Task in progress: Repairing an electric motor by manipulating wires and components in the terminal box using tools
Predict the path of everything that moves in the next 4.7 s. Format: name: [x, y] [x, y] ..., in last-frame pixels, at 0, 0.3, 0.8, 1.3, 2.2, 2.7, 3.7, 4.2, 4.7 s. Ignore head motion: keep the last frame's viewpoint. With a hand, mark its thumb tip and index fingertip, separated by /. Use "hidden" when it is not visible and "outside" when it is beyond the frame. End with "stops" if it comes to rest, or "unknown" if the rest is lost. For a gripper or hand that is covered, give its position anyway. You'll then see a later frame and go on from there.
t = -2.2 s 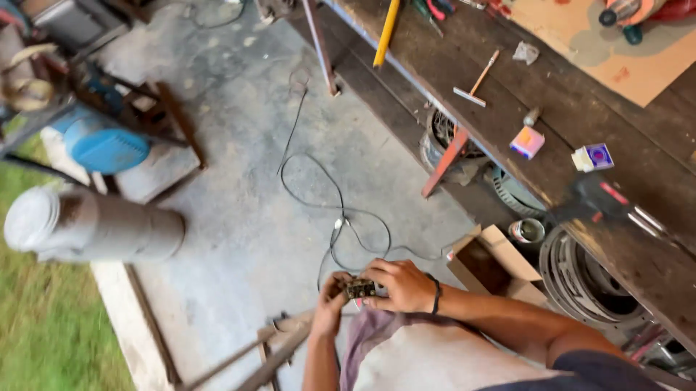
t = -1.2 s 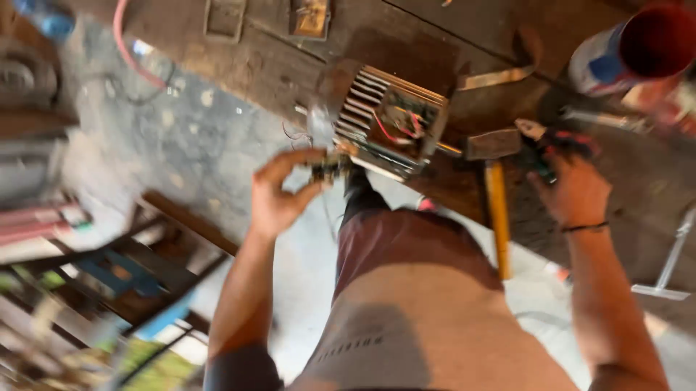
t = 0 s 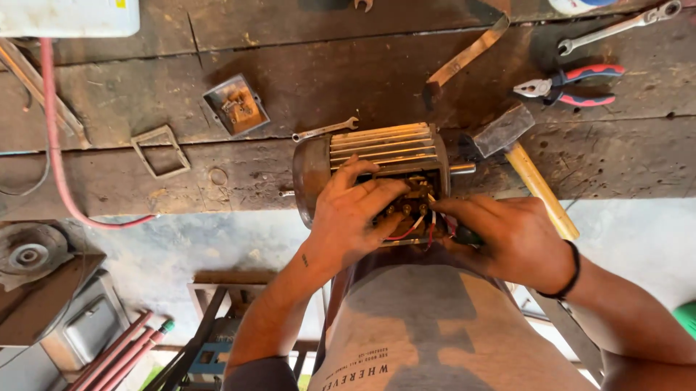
green-handled screwdriver: [465, 234] [458, 246] [474, 239] [505, 254] [466, 253] [417, 242] [409, 226] [410, 235] [408, 232]
right hand: [439, 235]/[439, 210] [441, 242]/[444, 230] [452, 225]/[466, 226] [573, 323]/[576, 327] [448, 273]/[436, 267] [418, 275]/[400, 267] [426, 266]/[416, 226] [437, 271]/[408, 254] [447, 257]/[423, 262]

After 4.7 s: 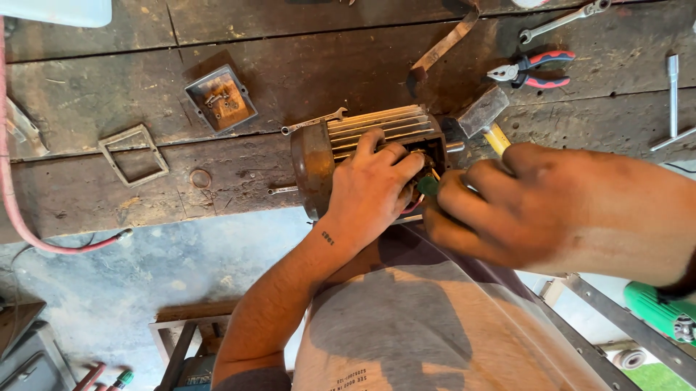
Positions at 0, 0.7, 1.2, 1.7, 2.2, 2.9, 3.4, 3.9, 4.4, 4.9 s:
green-handled screwdriver: [430, 186] hidden hidden [583, 159] hidden hidden hidden hidden hidden [521, 205]
red and white wire pair: [441, 174] [441, 174] [441, 174] [441, 174] [437, 158] [434, 147] [425, 140] [425, 144] stops
red and white wire pair: [438, 191] [438, 191] [438, 191] [438, 191] [438, 191] [438, 191] [450, 143] [444, 148] [442, 160] [440, 161]
left hand: [408, 187]/[419, 158] [411, 186]/[421, 159] [404, 183]/[419, 156] [412, 172]/[421, 153] [411, 174]/[419, 150] [411, 173]/[418, 146] [417, 167]/[416, 149] [423, 160]/[418, 148] [411, 173]/[413, 152] [410, 181]/[414, 155]
right hand: [480, 193]/[456, 204] [483, 185]/[487, 197] [469, 174]/[484, 182] [633, 120]/[598, 130] [463, 161]/[449, 164] [461, 170]/[462, 154] [449, 139]/[446, 129] [455, 150]/[455, 135] [443, 165]/[444, 149] [566, 229]/[588, 229]

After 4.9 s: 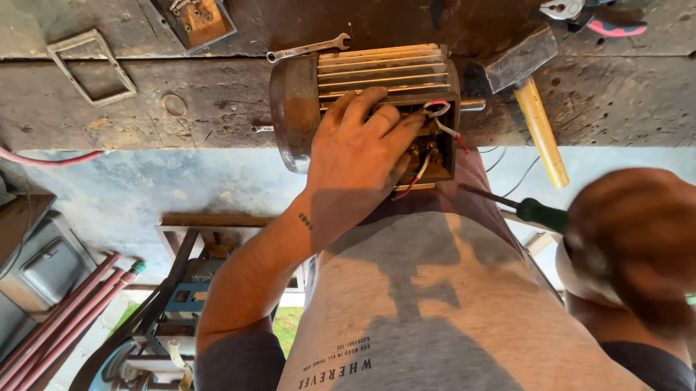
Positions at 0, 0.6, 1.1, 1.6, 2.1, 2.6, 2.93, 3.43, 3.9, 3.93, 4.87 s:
green-handled screwdriver: [533, 212] [429, 187] [425, 182] [421, 178] [429, 173] [431, 178] [436, 173] [434, 194] [443, 187] [444, 186] [467, 188]
left hand: [408, 150]/[418, 118] [405, 151]/[419, 117] [411, 148]/[420, 122] [407, 155]/[417, 119] [411, 154]/[419, 118] [410, 154]/[421, 120] [413, 153]/[424, 118] [411, 154]/[424, 118] [410, 153]/[425, 119] [410, 153]/[423, 121] [414, 165]/[423, 114]
right hand: [578, 256]/[604, 258] [459, 269]/[461, 249] [468, 282]/[409, 204] [472, 197]/[432, 197] [480, 209]/[457, 192] [469, 221]/[459, 212] [487, 200]/[470, 193] [454, 209]/[474, 208] [472, 183]/[472, 189] [476, 195]/[449, 189] [489, 243]/[471, 178]

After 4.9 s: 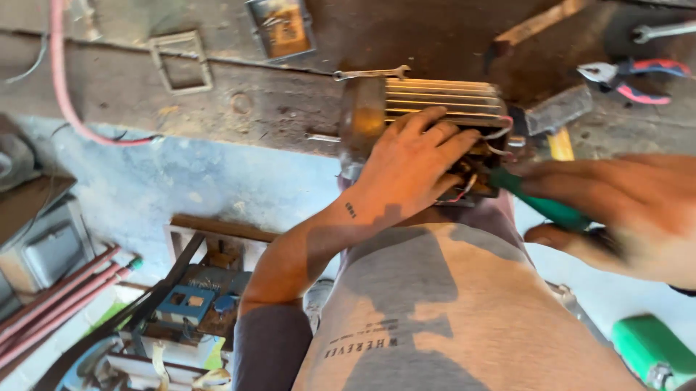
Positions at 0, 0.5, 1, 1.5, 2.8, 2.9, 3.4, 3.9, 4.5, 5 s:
black terminal block with brass studs: [470, 166] [464, 153] stops
green-handled screwdriver: [520, 190] [597, 216] [638, 230] [614, 264] [588, 266] [587, 267] [585, 236] [572, 243] [552, 210] [588, 197]
left hand: [458, 179]/[474, 133] [264, 53]/[263, 38] [290, 14]/[284, 5] [348, 106]/[338, 105] [463, 239]/[473, 234] [466, 242]/[474, 233] [477, 184]/[486, 172] [468, 163]/[481, 158] [443, 160]/[473, 155] [461, 160]/[468, 151]

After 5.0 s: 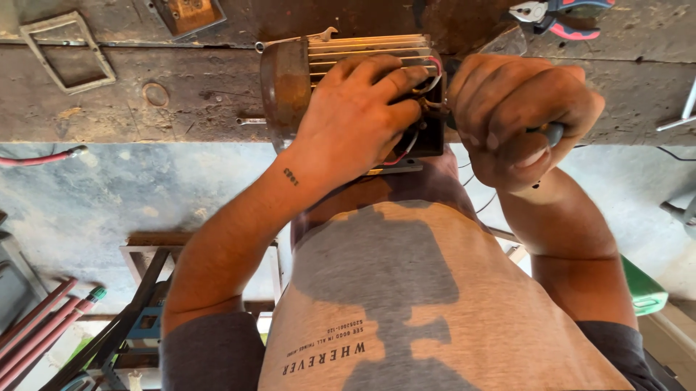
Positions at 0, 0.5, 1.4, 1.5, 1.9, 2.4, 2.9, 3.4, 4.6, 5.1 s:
green-handled screwdriver: [544, 133] [538, 139] [522, 193] [517, 185] [497, 153] [527, 201] [559, 193] [568, 187] [488, 134] [456, 137]
small metal screw: hidden hidden hidden [453, 208] [424, 214] [414, 189] [440, 182] [446, 174] hidden hidden
left hand: [410, 121]/[416, 111] [417, 115]/[418, 118] [435, 182]/[439, 183] [446, 226]/[462, 202] [430, 226]/[439, 199] [393, 197]/[407, 190] [426, 189]/[438, 176] [430, 168]/[444, 165] [393, 122]/[432, 111] [409, 127]/[440, 104]
right hand: [533, 152]/[501, 146] outside/[640, 154] [486, 183]/[497, 179] [456, 182]/[460, 193] [435, 219]/[442, 220] [554, 299]/[572, 285] outside/[682, 240] outside [634, 236]/[582, 170] [563, 248]/[531, 187]

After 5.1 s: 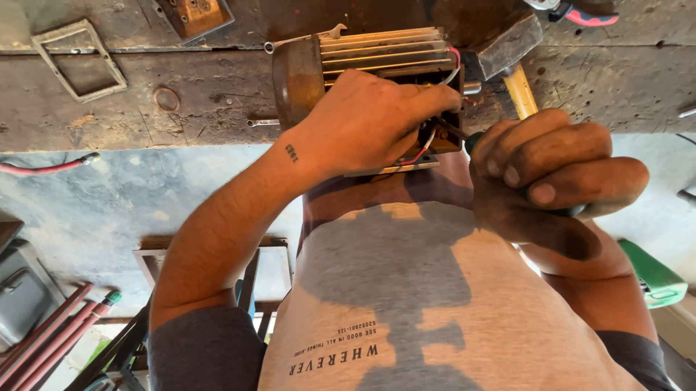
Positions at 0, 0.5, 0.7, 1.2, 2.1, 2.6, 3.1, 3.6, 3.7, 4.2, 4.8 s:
green-handled screwdriver: [475, 142] [455, 138] [453, 140] [477, 150] [470, 151] [471, 159] [473, 155] [472, 150] [463, 150] stops
red and white wire pair: [459, 100] [459, 102] [458, 102] [468, 106] hidden hidden hidden hidden hidden hidden [474, 123]
left hand: [421, 128]/[453, 104] [413, 130]/[439, 109] [414, 125]/[445, 110] [453, 136]/[463, 121] [451, 157]/[468, 129] [448, 161]/[480, 135] [454, 163]/[474, 141] [446, 147]/[471, 130] [444, 148]/[472, 136] [455, 156]/[476, 148] [447, 153]/[470, 144]
right hand: [594, 255]/[555, 191] [546, 241]/[517, 183] [531, 235]/[506, 174] [482, 199]/[494, 144] [533, 135]/[554, 180] [535, 144]/[546, 177] [490, 157]/[551, 188] [468, 166]/[530, 170] [508, 173]/[493, 156] [494, 136]/[505, 154] [491, 165]/[523, 183]

